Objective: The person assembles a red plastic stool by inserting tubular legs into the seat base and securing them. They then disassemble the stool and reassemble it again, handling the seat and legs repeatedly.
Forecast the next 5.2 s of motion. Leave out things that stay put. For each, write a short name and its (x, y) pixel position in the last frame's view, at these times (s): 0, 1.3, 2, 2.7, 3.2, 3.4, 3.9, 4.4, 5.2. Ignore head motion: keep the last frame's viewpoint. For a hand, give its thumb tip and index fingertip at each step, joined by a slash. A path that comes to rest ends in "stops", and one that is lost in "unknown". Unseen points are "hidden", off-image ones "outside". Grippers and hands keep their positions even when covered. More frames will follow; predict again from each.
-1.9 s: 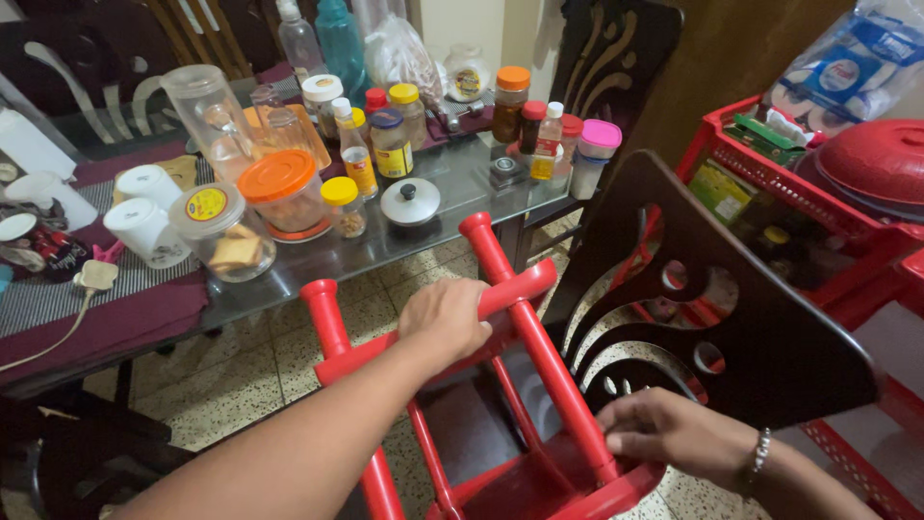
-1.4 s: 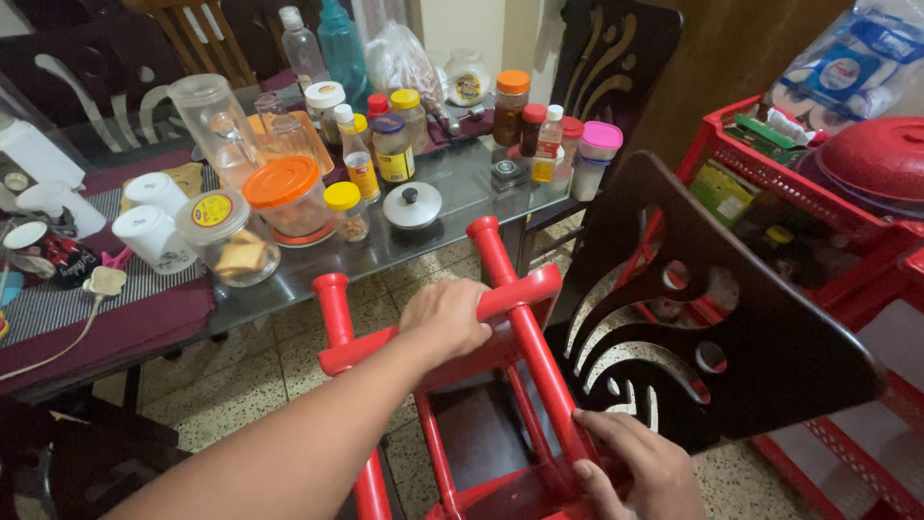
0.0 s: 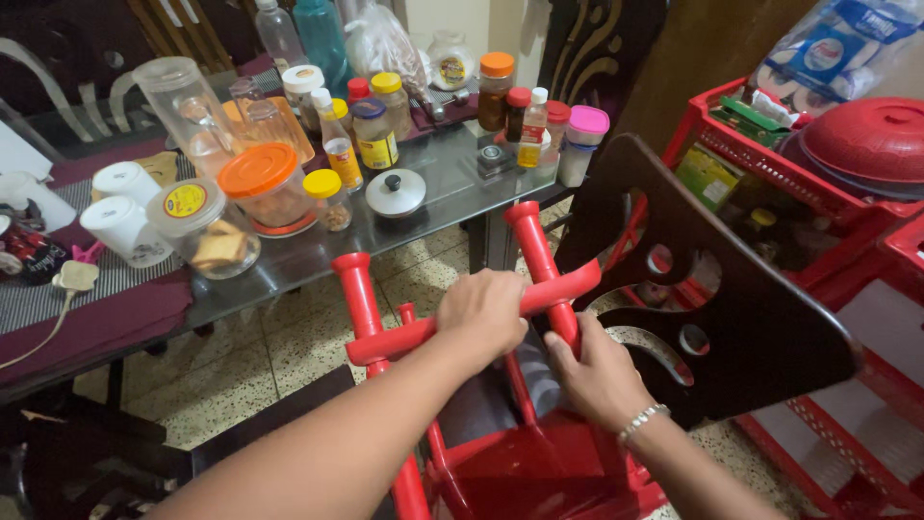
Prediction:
red plastic two-tier stool with tubular legs: (498, 402) (526, 392) (519, 396) (522, 389) (529, 386) (511, 367) (499, 364) (495, 373) (466, 451)
left hand: (512, 322)/(521, 301) (396, 356)/(395, 330) (395, 368)/(388, 328) (400, 354)/(409, 335) (416, 353)/(406, 322) (397, 334)/(388, 307) (409, 305)/(388, 269) (406, 315)/(386, 277) (273, 519)/outside
right hand: (546, 337)/(568, 331) (580, 299)/(585, 317) (412, 406)/(435, 379) (441, 365)/(435, 399) (449, 378)/(436, 371) (443, 405)/(454, 378) (481, 369)/(489, 335) (476, 363)/(486, 330) (542, 396)/(535, 364)

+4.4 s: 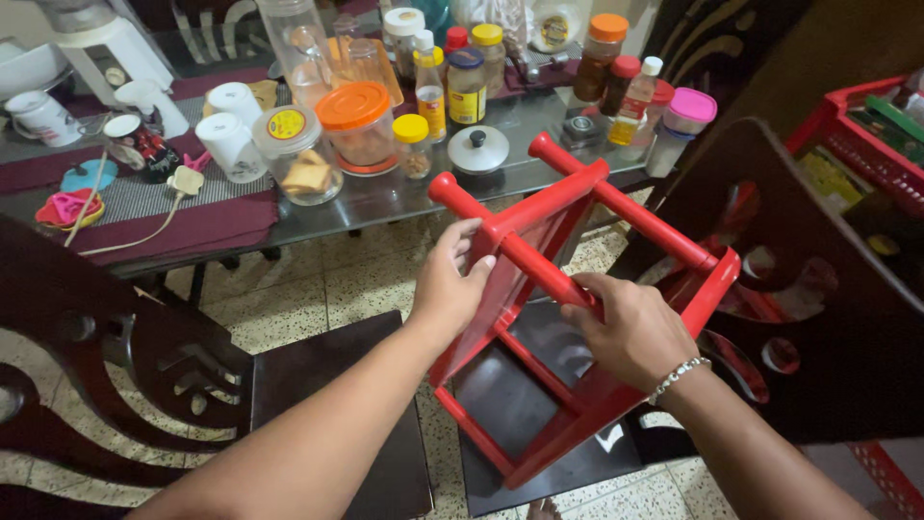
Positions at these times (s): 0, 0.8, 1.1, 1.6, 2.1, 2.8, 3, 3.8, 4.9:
red plastic two-tier stool with tubular legs: (577, 326) (525, 401) (514, 405) (479, 431) (457, 429) (434, 414) (442, 409) (436, 400) (430, 403)
left hand: (493, 259)/(477, 219) (329, 432)/(282, 436) (303, 419)/(293, 408) (270, 361)/(284, 373) (313, 304)/(314, 333) (423, 268)/(424, 287) (409, 299)/(393, 284) (404, 292)/(398, 249) (403, 290)/(399, 253)
right hand: (565, 311)/(576, 283) (630, 352)/(620, 324) (682, 351)/(659, 331) (689, 371)/(668, 384) (624, 381)/(622, 375) (456, 362)/(462, 336) (453, 339)/(451, 325) (444, 313)/(443, 274) (452, 309)/(449, 279)

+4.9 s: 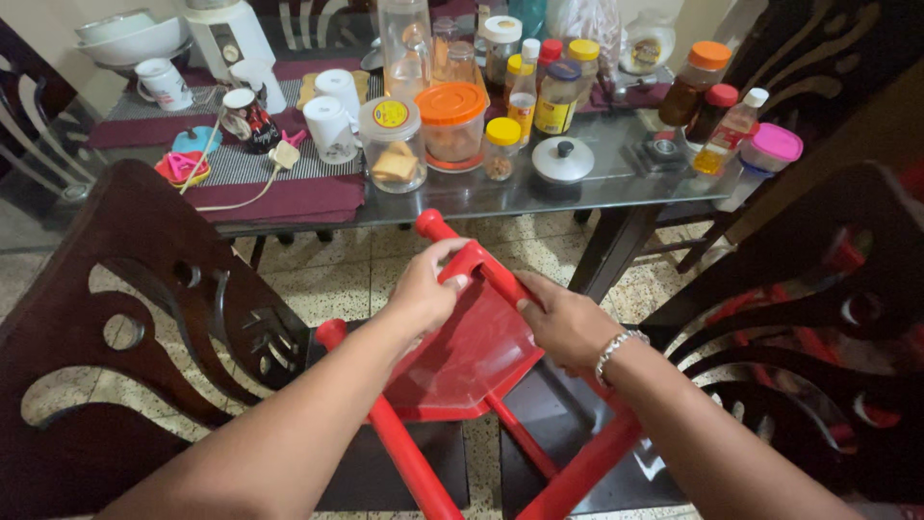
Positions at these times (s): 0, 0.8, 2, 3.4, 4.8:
red plastic two-tier stool with tubular legs: (484, 393) (483, 394) (498, 388) (621, 422) (647, 390)
left hand: (467, 279)/(465, 242) (466, 279)/(472, 244) (480, 288)/(482, 247) (599, 320)/(593, 244) (605, 297)/(595, 227)
right hand: (519, 303)/(515, 274) (515, 305)/(514, 274) (511, 285)/(521, 328) (628, 319)/(655, 310) (829, 298)/(755, 315)

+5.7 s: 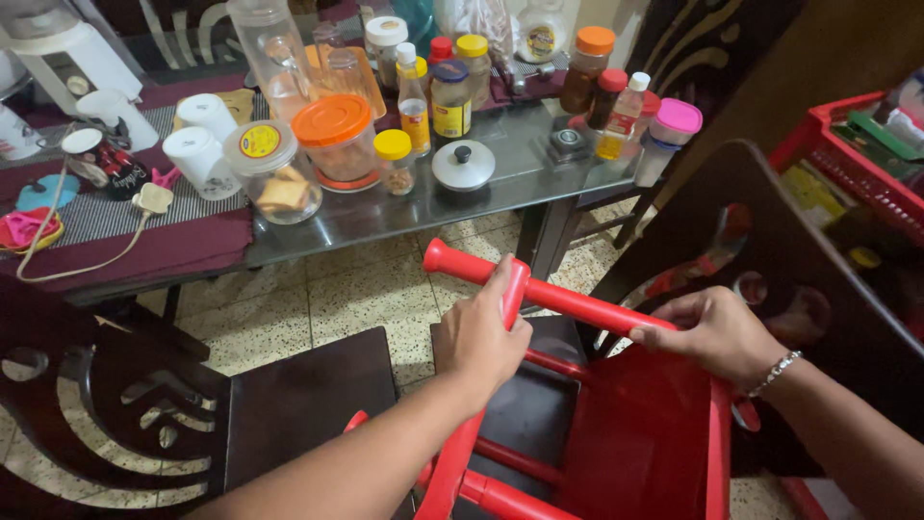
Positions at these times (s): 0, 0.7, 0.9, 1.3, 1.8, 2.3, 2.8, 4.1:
red plastic two-tier stool with tubular legs: (580, 404) (579, 398) (602, 381) (595, 395) (591, 406) (593, 398) (601, 389) (588, 379)
left hand: (518, 325)/(503, 249) (532, 333)/(505, 257) (483, 402)/(469, 351) (486, 450)/(475, 372) (480, 447)/(480, 362) (479, 439)/(480, 357) (481, 440)/(481, 358) (500, 346)/(483, 351)
right hand: (635, 335)/(646, 334) (632, 304)/(644, 303) (656, 293)/(678, 280) (538, 439)/(532, 375) (503, 397)/(510, 371) (504, 392)/(512, 372) (509, 404)/(513, 375) (649, 430)/(628, 412)

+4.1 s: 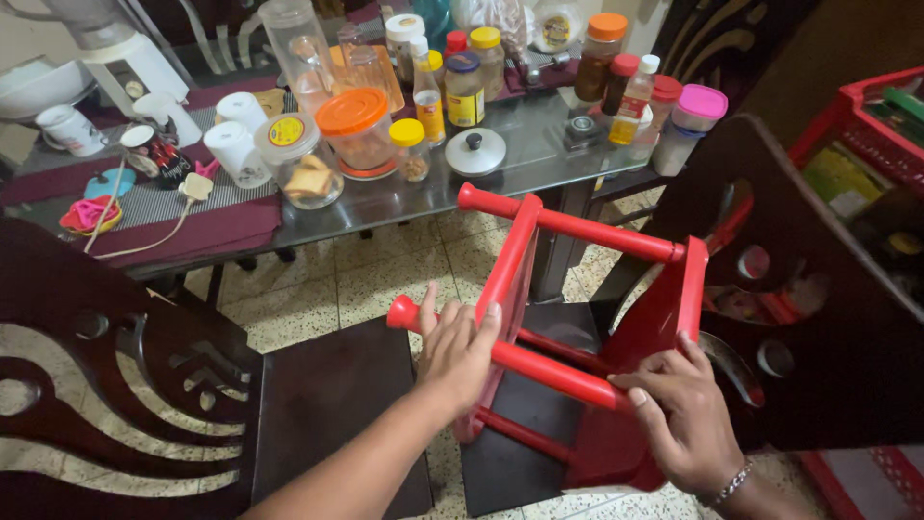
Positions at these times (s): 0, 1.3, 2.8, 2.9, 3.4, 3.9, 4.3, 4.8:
red plastic two-tier stool with tubular legs: (577, 350) (573, 355) (572, 356) (574, 360) (493, 356) (424, 387) (372, 400) (396, 422)
left hand: (492, 317)/(480, 324) (469, 393)/(447, 347) (489, 389)/(474, 376) (490, 394)/(465, 375) (404, 430)/(400, 424) (321, 513)/(324, 517) (202, 455)/(243, 433) (231, 435)/(247, 443)
right hand: (635, 398)/(617, 383) (525, 394)/(524, 341) (564, 351)/(579, 335) (641, 311)/(682, 284) (569, 305)/(610, 298) (329, 367)/(379, 323) (210, 417)/(259, 360) (493, 320)/(509, 297)

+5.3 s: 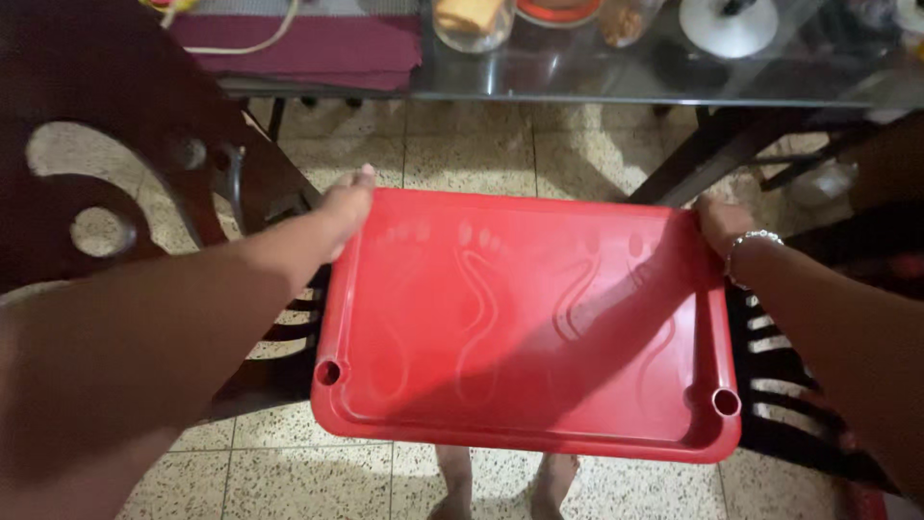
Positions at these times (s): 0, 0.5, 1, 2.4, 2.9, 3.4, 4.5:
red plastic two-tier stool with tubular legs: (527, 321) (518, 316) (512, 307) (516, 287) (507, 315) (502, 313) (521, 301)
left hand: (370, 165)/(374, 179) (364, 174)/(360, 193) (356, 159)/(356, 185) (319, 264)/(328, 302) (371, 161)/(362, 181) (359, 164)/(335, 191) (348, 350)/(344, 341)
right hand: (704, 201)/(699, 225) (691, 201)/(702, 219) (691, 189)/(702, 213) (717, 294)/(708, 326) (698, 204)/(693, 229) (688, 201)/(696, 220) (689, 361)/(685, 354)

